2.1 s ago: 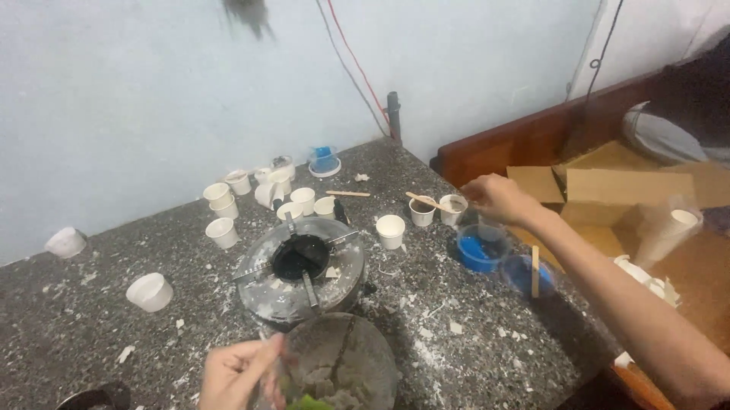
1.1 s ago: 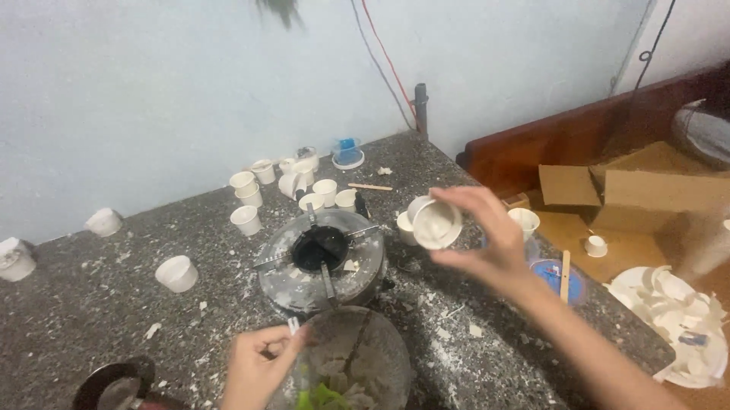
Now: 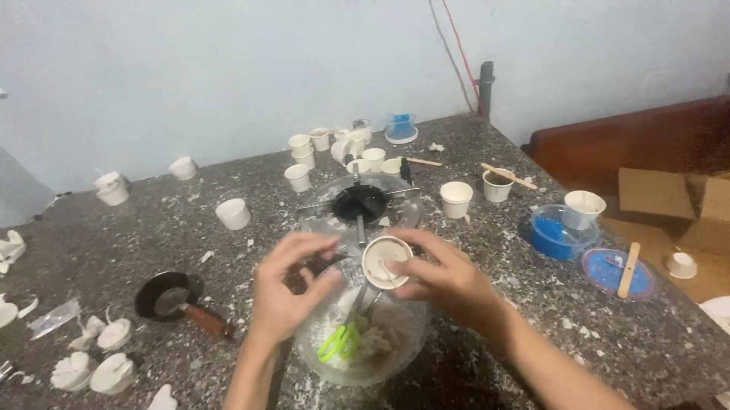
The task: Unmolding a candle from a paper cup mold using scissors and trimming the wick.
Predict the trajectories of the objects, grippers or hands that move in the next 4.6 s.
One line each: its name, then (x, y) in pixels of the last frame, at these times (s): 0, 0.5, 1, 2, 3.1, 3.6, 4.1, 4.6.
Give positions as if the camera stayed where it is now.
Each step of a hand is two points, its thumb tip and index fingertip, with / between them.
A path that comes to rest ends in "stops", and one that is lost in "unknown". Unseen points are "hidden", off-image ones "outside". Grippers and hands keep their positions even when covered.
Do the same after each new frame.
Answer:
white candle in a paper cup mold: (387, 262) (363, 286) (360, 273) (310, 261) (340, 279) (316, 261) (299, 244) (315, 244)
green-handled scissors: (341, 339) (341, 339) (341, 339) (364, 268) (394, 277) (400, 287) (416, 252) (391, 267)
left hand: (337, 271)/(336, 244) (363, 312)/(363, 251) (361, 302)/(359, 248) (327, 291)/(318, 242) (347, 314)/(350, 252) (323, 297)/(326, 242) (318, 269)/(294, 221) (334, 269)/(311, 222)
right hand: (394, 295)/(394, 271) (374, 315)/(372, 290) (371, 304)/(359, 266) (379, 274)/(380, 282) (407, 263)/(385, 276) (395, 311)/(401, 326) (399, 273)/(388, 252) (391, 289)/(405, 295)

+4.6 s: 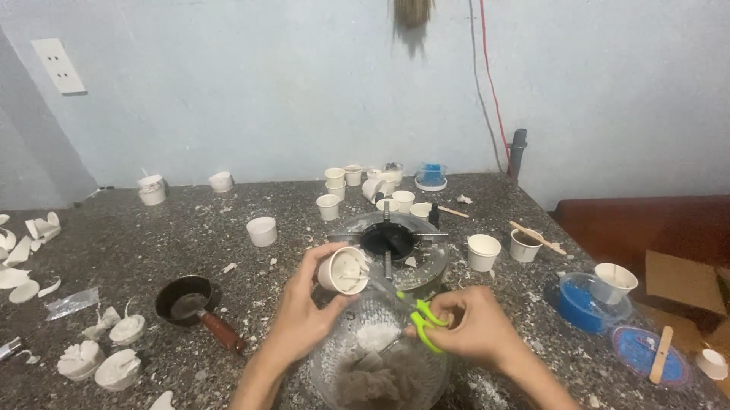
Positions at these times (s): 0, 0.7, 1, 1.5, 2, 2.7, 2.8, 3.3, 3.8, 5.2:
white candle in a paper cup mold: (346, 271) (346, 284) (337, 291) (329, 288) (326, 281) (333, 287) (337, 287) (334, 311) (329, 294) (326, 266)
green-handled scissors: (411, 310) (408, 313) (405, 319) (402, 325) (409, 323) (404, 324) (402, 324) (383, 341) (402, 328) (404, 301)
left hand: (360, 300)/(344, 249) (363, 301)/(360, 256) (361, 300)/(357, 266) (358, 309)/(362, 276) (356, 313)/(350, 251) (365, 304)/(352, 266) (375, 325)/(361, 286) (328, 337)/(362, 305) (347, 328)/(353, 286) (355, 285)/(336, 244)
right hand: (412, 332)/(427, 341) (412, 335)/(434, 356) (419, 337)/(454, 354) (424, 348)/(431, 369) (419, 344)/(437, 365) (419, 348)/(427, 371) (416, 350)/(428, 372) (385, 367)/(382, 374) (430, 349)/(427, 366) (415, 342)/(416, 324)

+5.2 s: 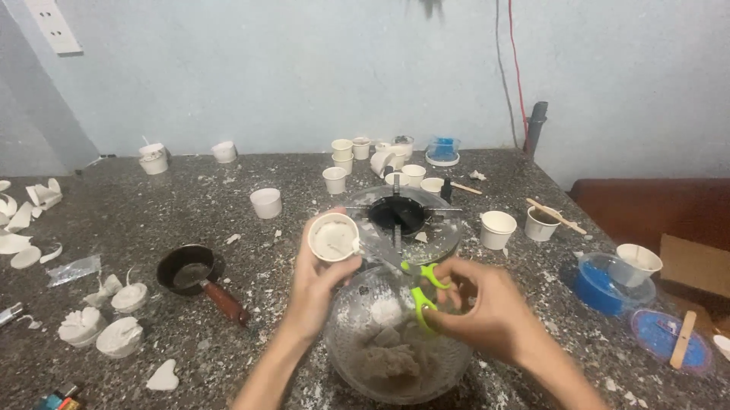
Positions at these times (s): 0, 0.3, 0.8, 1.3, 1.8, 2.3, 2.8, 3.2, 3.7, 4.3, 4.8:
white candle in a paper cup mold: (333, 238) (347, 243) (352, 249) (341, 250) (337, 254) (311, 244) (327, 246) (352, 256) (370, 264) (401, 288) (388, 290)
green-handled scissors: (414, 277) (410, 280) (409, 290) (404, 289) (402, 299) (417, 288) (422, 329) (408, 356) (420, 343) stops
left hand: (363, 258)/(343, 216) (377, 272)/(344, 219) (366, 274)/(339, 224) (377, 264)/(348, 227) (373, 287)/(355, 244) (342, 269)/(321, 214) (360, 271)/(340, 217) (377, 292)/(356, 239) (392, 293)/(390, 252) (396, 274)/(410, 281) (375, 266)/(407, 281)
right hand: (425, 319)/(426, 301) (418, 310)/(443, 314) (419, 317)/(445, 330) (413, 313)/(432, 339) (400, 312)/(409, 342) (436, 313)/(427, 321) (428, 339)/(446, 358) (437, 337)/(446, 348) (399, 276)/(404, 272) (413, 277)/(421, 311) (418, 286)/(419, 321)

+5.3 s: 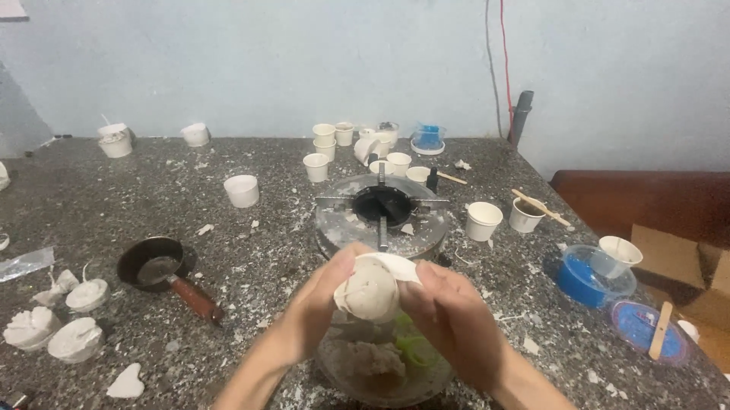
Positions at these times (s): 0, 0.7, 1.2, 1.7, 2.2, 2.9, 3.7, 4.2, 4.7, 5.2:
white candle in a paper cup mold: (371, 289) (382, 301) (360, 305) (378, 297) (370, 304) (377, 297) (311, 274) (327, 253) (367, 280) (382, 294)
torn white paper strip: hidden hidden hidden (408, 357) (428, 398) (400, 361) (438, 342) (449, 247) (405, 255) (405, 255)
left hand: (354, 254)/(382, 279) (394, 315)/(393, 306) (374, 355)/(385, 284) (394, 314)/(400, 297) (395, 343)/(398, 303) (404, 304)/(397, 294) (362, 294)/(336, 252) (370, 276)/(345, 243) (400, 312)/(390, 262) (401, 322)/(412, 265)
right hand: (405, 273)/(399, 308) (392, 285)/(398, 317) (402, 301)/(404, 348) (391, 289)/(409, 320) (403, 298)/(413, 346) (395, 284)/(400, 314) (410, 279)/(413, 323) (503, 214)/(490, 211) (483, 239)/(469, 210) (399, 285)/(398, 280)

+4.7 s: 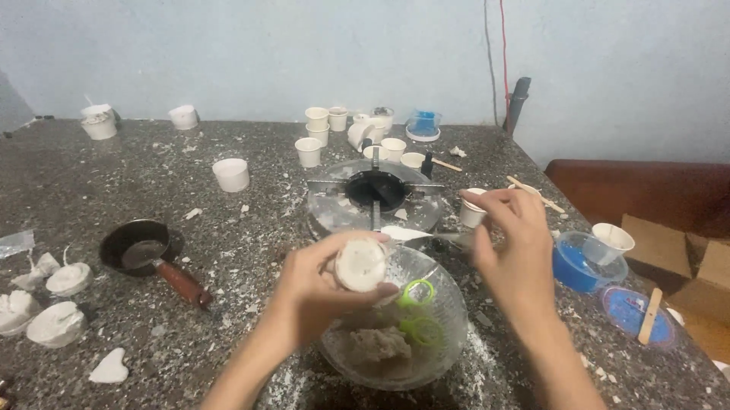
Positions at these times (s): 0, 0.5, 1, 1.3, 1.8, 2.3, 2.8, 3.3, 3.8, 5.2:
white candle in a paper cup mold: (360, 264) (376, 278) (378, 278) (377, 264) (383, 262) (380, 264) (365, 249) (374, 261) (376, 262) (371, 270)
left hand: (394, 296)/(385, 247) (394, 306)/(407, 250) (400, 311)/(406, 268) (390, 286)/(391, 237) (380, 268)/(394, 241) (363, 266)/(398, 258) (348, 244)/(386, 227) (361, 255)/(389, 240) (357, 254)/(392, 245) (356, 247)/(386, 251)
right hand: (479, 224)/(466, 195) (393, 269)/(392, 265) (404, 263)/(398, 285) (412, 259)/(405, 282) (409, 258)/(410, 281) (406, 269)/(412, 292) (406, 275)/(398, 298) (392, 282)/(391, 309) (394, 278)/(397, 310) (399, 288)/(392, 306)

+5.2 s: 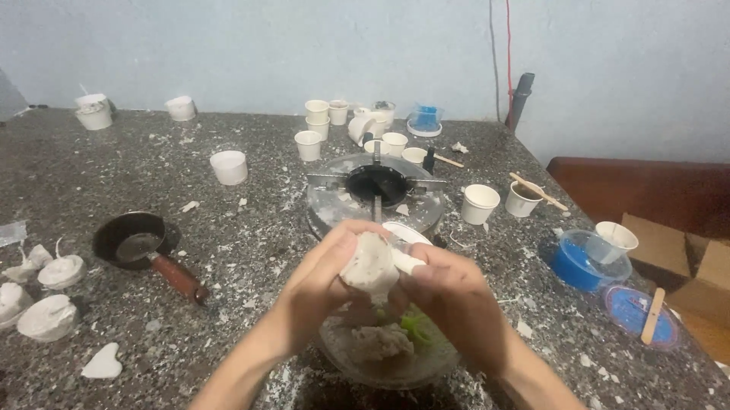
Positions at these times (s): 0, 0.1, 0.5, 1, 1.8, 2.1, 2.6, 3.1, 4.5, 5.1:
white candle in a paper cup mold: (372, 265) (371, 267) (369, 272) (363, 275) (379, 260) (377, 266) (374, 266) (374, 251) (366, 270) (371, 248)
left hand: (356, 242)/(387, 247) (358, 241)/(389, 251) (358, 235)/(393, 252) (331, 231)/(389, 248) (378, 269)/(400, 250) (352, 264)/(409, 254) (384, 285)/(391, 255) (377, 252)/(376, 214) (357, 255)/(386, 261) (376, 269)/(380, 223)
right hand: (400, 284)/(393, 303) (406, 279)/(404, 294) (412, 281)/(424, 306) (394, 275)/(400, 311) (412, 270)/(419, 296) (437, 263)/(445, 289) (408, 270)/(400, 296) (393, 270)/(390, 288) (433, 261)/(434, 282) (403, 264)/(401, 285)

